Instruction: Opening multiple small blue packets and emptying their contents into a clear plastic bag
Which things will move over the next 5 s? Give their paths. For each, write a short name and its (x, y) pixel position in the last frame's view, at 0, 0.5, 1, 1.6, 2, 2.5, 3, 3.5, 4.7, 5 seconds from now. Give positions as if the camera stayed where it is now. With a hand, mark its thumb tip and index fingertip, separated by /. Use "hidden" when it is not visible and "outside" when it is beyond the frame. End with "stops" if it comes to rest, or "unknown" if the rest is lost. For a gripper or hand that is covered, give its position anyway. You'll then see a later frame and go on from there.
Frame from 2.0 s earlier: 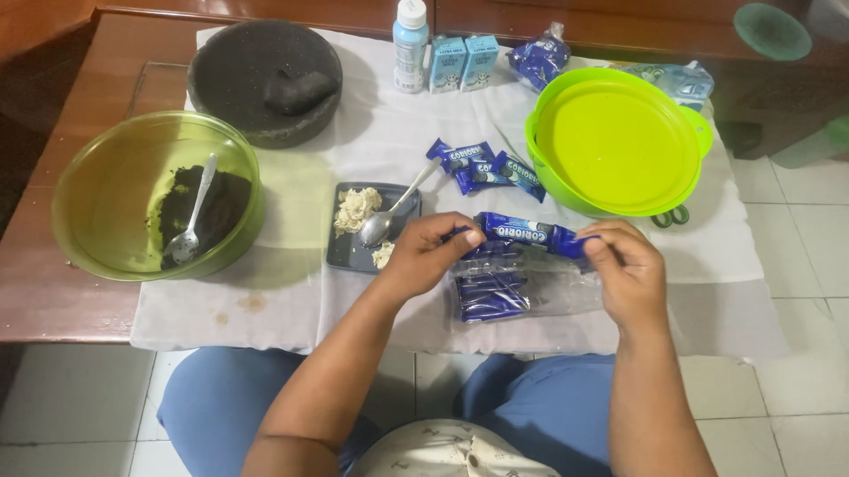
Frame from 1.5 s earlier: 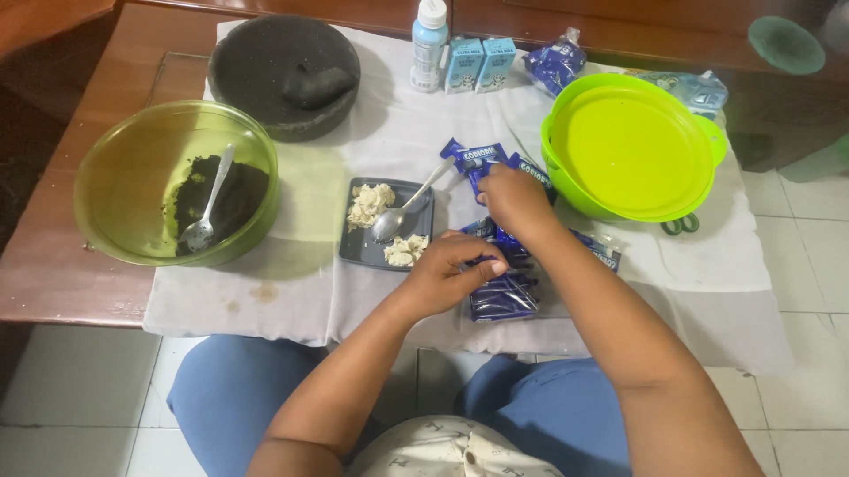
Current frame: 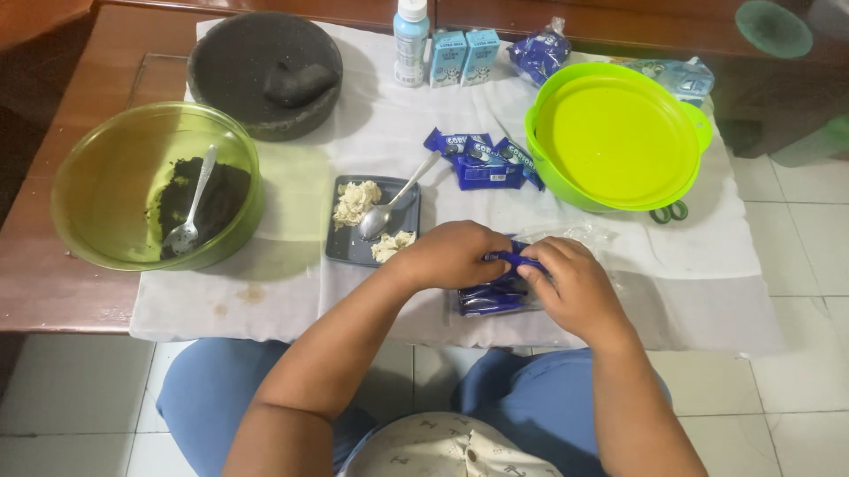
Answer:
blue cookie packet: (528, 262) (527, 271) (520, 249) (467, 154) (495, 168) stops
blue cookie packet: hidden hidden hidden hidden (500, 249) (558, 222) (529, 260) (534, 273) (456, 169) (456, 169)
blue cookie packet: hidden hidden hidden hidden hidden hidden hidden hidden (461, 240) (508, 226)
left hand: (502, 267)/(494, 265) (509, 268)/(518, 272) (479, 245)/(481, 257) (483, 271)/(483, 279) (483, 222)/(493, 210) (524, 254)/(535, 210) (511, 264)/(515, 258) (516, 267)/(514, 278) (467, 220)/(478, 220) (522, 214)/(537, 191)
right hand: (521, 269)/(522, 255) (529, 259)/(523, 270) (552, 237)/(548, 244) (468, 154)/(462, 146) (511, 207)/(477, 173) (563, 245)/(560, 224) (517, 269)/(520, 240) (535, 258)/(528, 276) (480, 194)/(469, 160) (482, 269)/(477, 244)

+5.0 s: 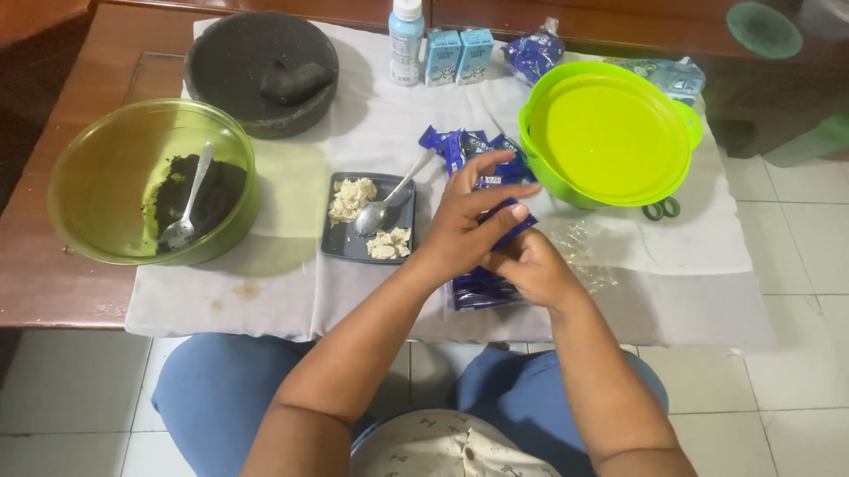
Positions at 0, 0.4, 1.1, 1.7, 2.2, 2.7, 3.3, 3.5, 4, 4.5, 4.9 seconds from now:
clear plastic bag: (570, 258) (570, 258) (570, 258) (570, 258) (570, 258) (570, 236) (568, 249) (560, 256) (562, 255) (554, 256) (551, 258)
long strip of blue packets: (483, 286) (483, 286) (483, 286) (483, 286) (483, 286) (483, 286) (508, 269) (513, 262) (508, 263) stops
blue cookie packet: (511, 223) (572, 223) (524, 290) (523, 220) (512, 185) (506, 173) (498, 158) stops
blue cookie packet: hidden (508, 239) (494, 280) (497, 220) (491, 153) (485, 150) (477, 145) stops
left hand: (525, 209)/(540, 186) (517, 248)/(511, 249) (510, 284)/(499, 293) (502, 195)/(498, 182) (518, 171)/(495, 116) (487, 141)/(515, 100) (523, 256)/(519, 200) (501, 316)/(503, 227) (494, 308)/(485, 227) stops
right hand: (485, 266)/(480, 241) (573, 217)/(657, 186) (525, 269)/(523, 296) (545, 191)/(531, 194) (596, 196)/(603, 174) (623, 232)/(626, 223) (613, 251)/(625, 246) (603, 254)/(608, 251) (630, 247)/(630, 246) (592, 263)/(600, 256) (593, 261)/(598, 249)

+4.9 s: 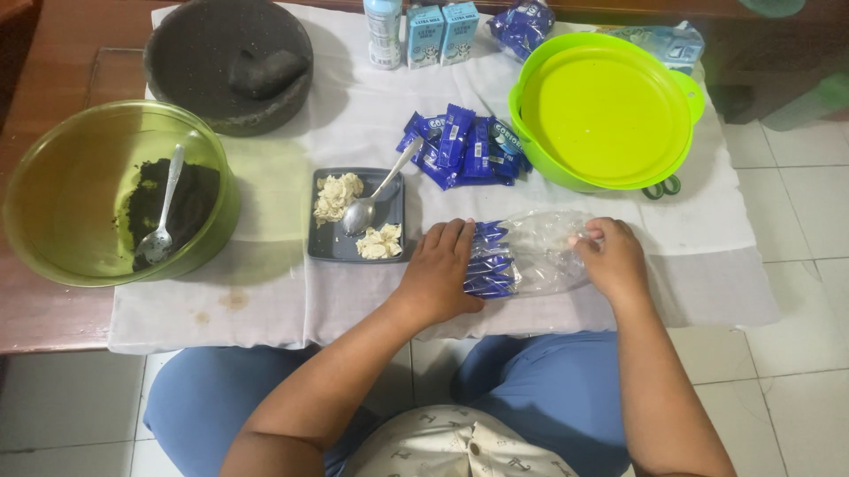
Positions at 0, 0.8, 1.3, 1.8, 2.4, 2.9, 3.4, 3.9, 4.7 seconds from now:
clear plastic bag: (533, 254) (542, 256) (543, 254) (539, 258) (526, 270) (516, 255) (511, 251) (543, 241) (542, 265)
long strip of blue packets: (488, 260) (488, 263) (487, 261) (488, 261) (493, 268) (481, 254) (490, 250) (523, 243) (575, 254)
left hand: (478, 303)/(468, 222) (477, 307)/(471, 222) (475, 305)/(469, 220) (477, 304)/(471, 219) (474, 306)/(487, 223) (471, 261)/(432, 221) (454, 250)/(461, 219) (456, 243)/(469, 219) (473, 256)/(474, 212)
right hand: (580, 246)/(586, 234) (656, 202)/(626, 207) (760, 235)/(645, 178) (630, 242)/(614, 229) (548, 278)/(530, 257) (545, 255)/(542, 243) (513, 267)/(520, 255) (580, 247)/(588, 235) (631, 245)/(620, 225)

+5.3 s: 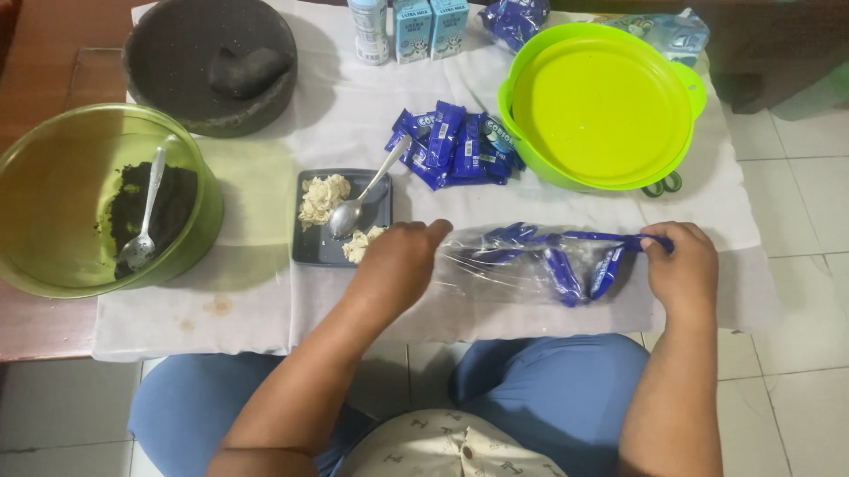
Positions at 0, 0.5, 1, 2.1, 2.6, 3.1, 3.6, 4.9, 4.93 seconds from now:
clear plastic bag: (511, 265) (439, 236) (446, 231) (456, 203) (461, 173) (462, 214) (448, 222) (469, 228) (468, 225)
long strip of blue packets: (577, 254) (553, 239) (593, 236) (611, 242) stops
left hand: (422, 250)/(440, 227) (365, 238)/(368, 211) (378, 240)/(389, 230) (362, 180)/(390, 163) (503, 246)/(477, 173) (464, 237)/(472, 223) (444, 224)/(455, 218) (455, 249)/(443, 208) (451, 247)/(440, 204)
right hand: (650, 247)/(646, 237) (550, 256)/(565, 220) (515, 246)/(522, 236) (525, 189)/(512, 169) (499, 180)/(509, 185) (482, 210)/(498, 203) (487, 219)/(492, 215) (503, 231)/(503, 199) (505, 231)/(503, 198)

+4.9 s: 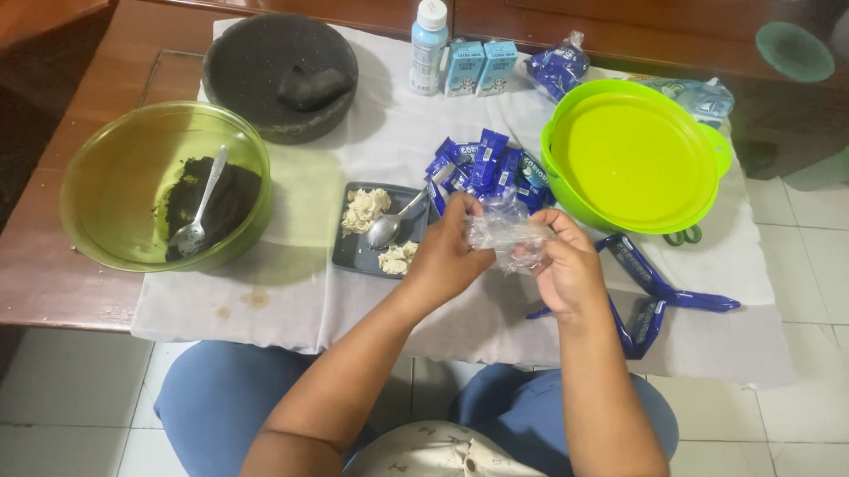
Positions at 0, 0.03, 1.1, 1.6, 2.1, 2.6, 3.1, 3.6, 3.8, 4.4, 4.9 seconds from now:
clear plastic bag: (507, 236) (507, 233) (494, 210) (445, 97) (455, 107) (459, 106) (438, 107) stops
long strip of blue packets: (639, 274) (639, 274) (639, 274) (639, 274) (639, 274) (639, 274) (629, 262) (609, 271) (611, 271) (627, 263) (626, 262)
blue cookie packet: hidden hidden hidden (442, 204) (442, 204) (442, 204) (462, 231) (486, 263) (486, 266) (474, 140) (486, 139)
blue cookie packet: hidden hidden hidden hidden hidden hidden hidden hidden hidden (543, 238) (496, 256)
left hand: (487, 257)/(479, 218) (484, 254)/(477, 214) (473, 235)/(484, 195) (436, 101)/(407, 76) (421, 113)/(420, 109) (432, 115)/(437, 102) (436, 218)/(452, 208) (480, 257)/(484, 256) (487, 252)/(490, 256) (489, 163)/(494, 160) (517, 199)/(508, 231)
right hand: (533, 246)/(535, 216) (534, 246)/(535, 216) (501, 259)/(496, 252) (527, 271)/(536, 232) (520, 275)/(519, 250) (528, 269)/(529, 245) (490, 270)/(492, 242) (483, 268)/(498, 261) (496, 258)/(501, 266) (559, 224)/(542, 233) (488, 263)/(485, 256)

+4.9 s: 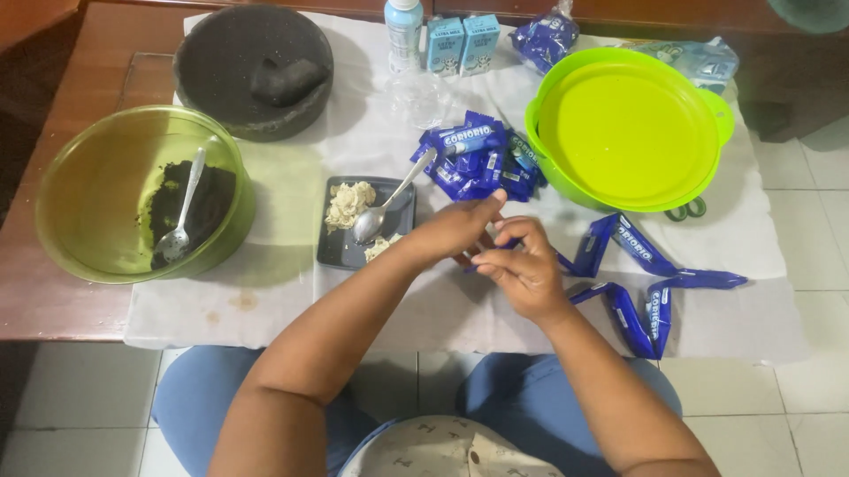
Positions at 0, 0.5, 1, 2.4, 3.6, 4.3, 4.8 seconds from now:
long strip of blue packets: (621, 258) (619, 258) (622, 256) (622, 262) (621, 262) (620, 267) (590, 281)
blue cookie packet: (488, 254) (450, 262) (488, 256) (477, 169) stops
blue cookie packet: hidden (519, 252) hidden hidden (450, 258) (441, 147) (450, 164)
left hand: (506, 194)/(500, 226) (486, 266)/(486, 240) (477, 256)/(483, 250) (516, 246)/(509, 256) (487, 240)/(492, 246) (488, 138)/(487, 105) (523, 227)/(511, 241)
right hand: (477, 265)/(474, 258) (496, 272)/(514, 215) (509, 251)/(505, 255) (453, 298)/(453, 286) (512, 237)/(508, 244) (525, 231)/(521, 232) (469, 275)/(468, 265)

